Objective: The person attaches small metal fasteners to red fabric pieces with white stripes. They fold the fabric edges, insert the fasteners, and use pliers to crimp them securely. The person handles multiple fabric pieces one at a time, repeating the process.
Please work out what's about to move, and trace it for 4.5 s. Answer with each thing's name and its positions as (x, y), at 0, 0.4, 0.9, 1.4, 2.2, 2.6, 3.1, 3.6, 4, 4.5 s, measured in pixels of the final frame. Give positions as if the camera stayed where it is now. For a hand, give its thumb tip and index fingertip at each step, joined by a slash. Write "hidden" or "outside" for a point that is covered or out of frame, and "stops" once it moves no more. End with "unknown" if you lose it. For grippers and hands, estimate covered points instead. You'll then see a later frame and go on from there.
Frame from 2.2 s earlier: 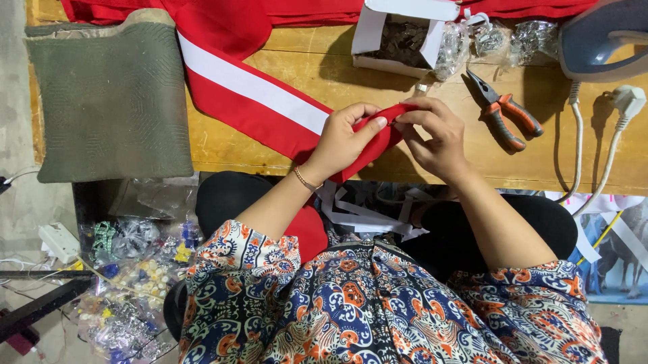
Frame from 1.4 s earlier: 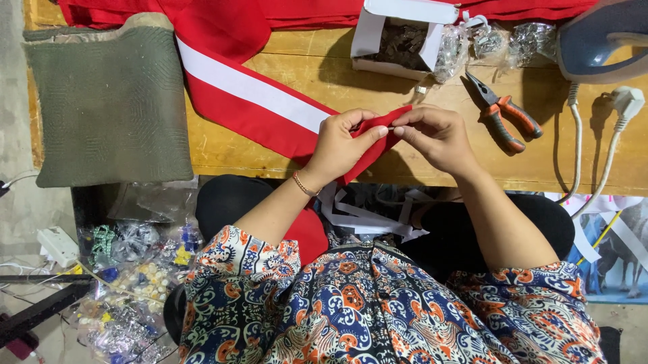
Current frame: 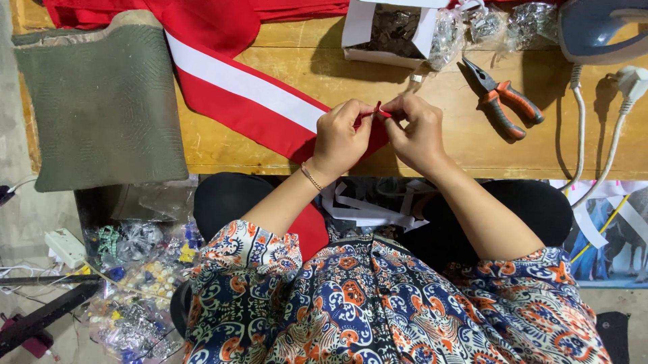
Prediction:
left hand: (367, 114)/(370, 114) (367, 116)/(368, 115) (366, 108)/(370, 107) (408, 145)/(403, 136) (382, 133)/(384, 129) (379, 133)/(377, 127) (394, 123)/(388, 77) (394, 137)/(398, 104) (391, 133)/(393, 103) (461, 48)/(483, 40)
right hand: (387, 116)/(382, 111) (386, 118)/(379, 111) (384, 107)/(381, 100) (405, 113)/(401, 110) (398, 130)/(397, 129) (393, 128)/(394, 131) (410, 113)/(414, 112) (506, 60)/(532, 27) (519, 50)/(519, 40) (516, 61)/(515, 49)

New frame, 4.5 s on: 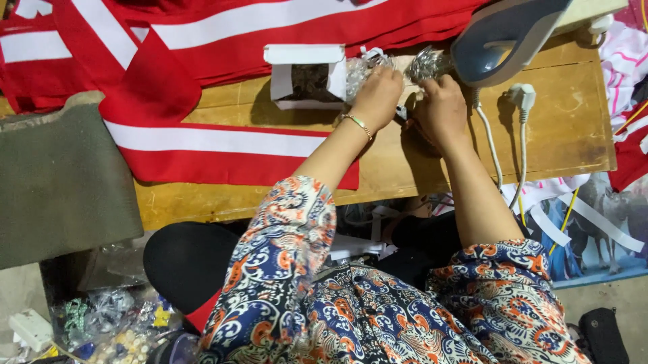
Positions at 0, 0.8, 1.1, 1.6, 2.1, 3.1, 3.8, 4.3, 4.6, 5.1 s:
small clear bag of metal fasteners: (399, 69) (391, 74) (392, 65) (401, 86) (396, 88) (400, 89) (397, 99) (404, 93) (397, 94) (385, 95)
left hand: (382, 91)/(398, 82) (375, 89)/(384, 80) (379, 67)/(384, 65) (391, 87)/(396, 75) (384, 71)/(373, 84) (395, 101)/(385, 104) (379, 121)/(386, 85) (387, 108)/(391, 95) (370, 119)/(381, 100) (327, 154)/(334, 145)
right hand: (427, 95)/(424, 86) (396, 114)/(403, 102) (425, 113)/(424, 103) (404, 102)/(405, 72) (404, 88)/(406, 77) (412, 100)/(404, 98) (408, 104)/(398, 97) (402, 101)/(408, 99) (408, 99)/(410, 95) (422, 92)/(415, 94)

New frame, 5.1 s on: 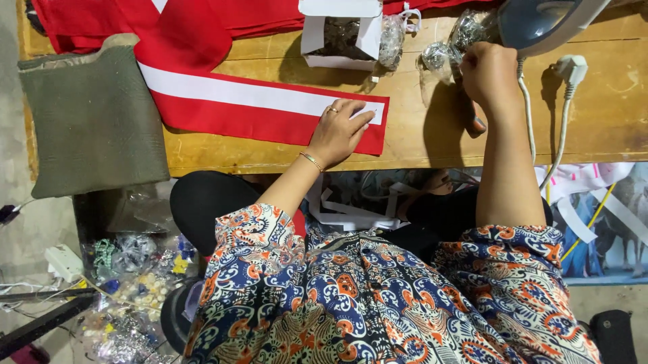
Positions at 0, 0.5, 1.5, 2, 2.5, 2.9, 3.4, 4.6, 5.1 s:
red fabric strip with white stripe: (225, 101) (221, 101) (230, 107) (232, 108) (231, 108) (230, 106) (230, 106) (229, 81) (223, 77)
orange and grey needle-nose pliers: (471, 113) (471, 113) (471, 113) (471, 113) (471, 113) (471, 113) (471, 113) (412, 136) (342, 175)
small flat metal fastener plate: hidden hidden (369, 118) (373, 123) (374, 123) (375, 125) (377, 120) hidden (322, 137)
left hand: (363, 123)/(371, 114) (361, 122)/(366, 111) (366, 114)/(371, 103) (370, 116)/(374, 104) (370, 116)/(374, 105) (374, 116)/(377, 101) (366, 126)/(374, 115) (340, 122)/(338, 122) (318, 139)/(319, 138)
right hand: (473, 63)/(465, 65) (433, 89)/(434, 87) (392, 136)/(390, 130) (378, 127)/(379, 121) (381, 129)/(380, 123) (380, 127)/(380, 123) (391, 121)/(391, 114) (411, 141)/(409, 141) (355, 161)/(350, 176)

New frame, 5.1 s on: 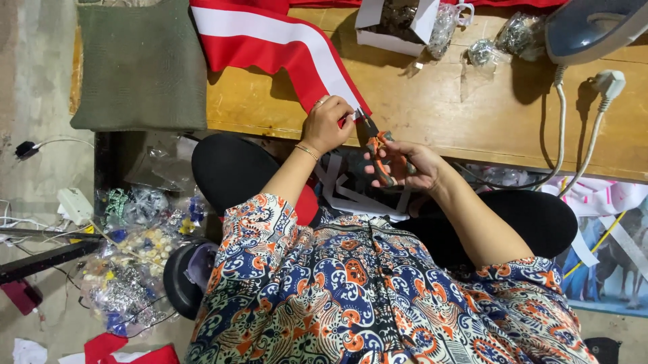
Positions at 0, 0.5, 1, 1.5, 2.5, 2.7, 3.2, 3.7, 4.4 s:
red fabric strip with white stripe: (268, 38) (269, 36) (276, 37) (278, 41) (277, 40) (278, 38) (283, 39) (284, 47) (283, 34)
orange and grey needle-nose pliers: (379, 145) (377, 142) (378, 145) (384, 140) (402, 142) (402, 139) (399, 135) stops
small flat metal fastener plate: (353, 115) (355, 115) hidden hidden (368, 110) stops
left hand: (350, 117)/(351, 115) (350, 116)/(349, 115) (358, 115)/(354, 117) (360, 117)/(356, 118) (362, 117)/(365, 108) (363, 114)/(364, 102) (364, 107)/(368, 101) (365, 106)/(371, 105) (366, 106)/(374, 104)
right hand: (386, 140)/(380, 154) (384, 140)/(378, 154) (367, 153)/(375, 166) (380, 151)/(389, 164) (405, 168)/(409, 158) (406, 166)/(410, 152) (408, 162)/(410, 149) (386, 150)/(405, 151) (392, 148)/(403, 159)

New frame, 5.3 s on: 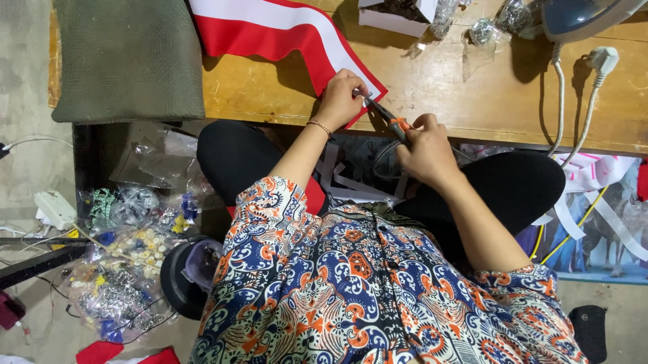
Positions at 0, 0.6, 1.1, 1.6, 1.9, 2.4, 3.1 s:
orange and grey needle-nose pliers: (397, 124) (415, 116) (412, 108) (397, 115) (400, 106) (396, 109) (396, 113)
small flat metal fastener plate: (364, 96) (371, 93) (377, 91) (377, 95) (376, 94) (374, 91) hidden
left hand: (360, 98)/(366, 95) (368, 96)/(372, 94) (371, 96)/(373, 95) (373, 97)/(373, 95) (372, 97)/(373, 97) (367, 95)/(369, 93) (369, 92)/(374, 93)
right hand: (401, 148)/(408, 146) (401, 144)/(417, 128) (408, 134)/(417, 105) (403, 137)/(404, 110) stops

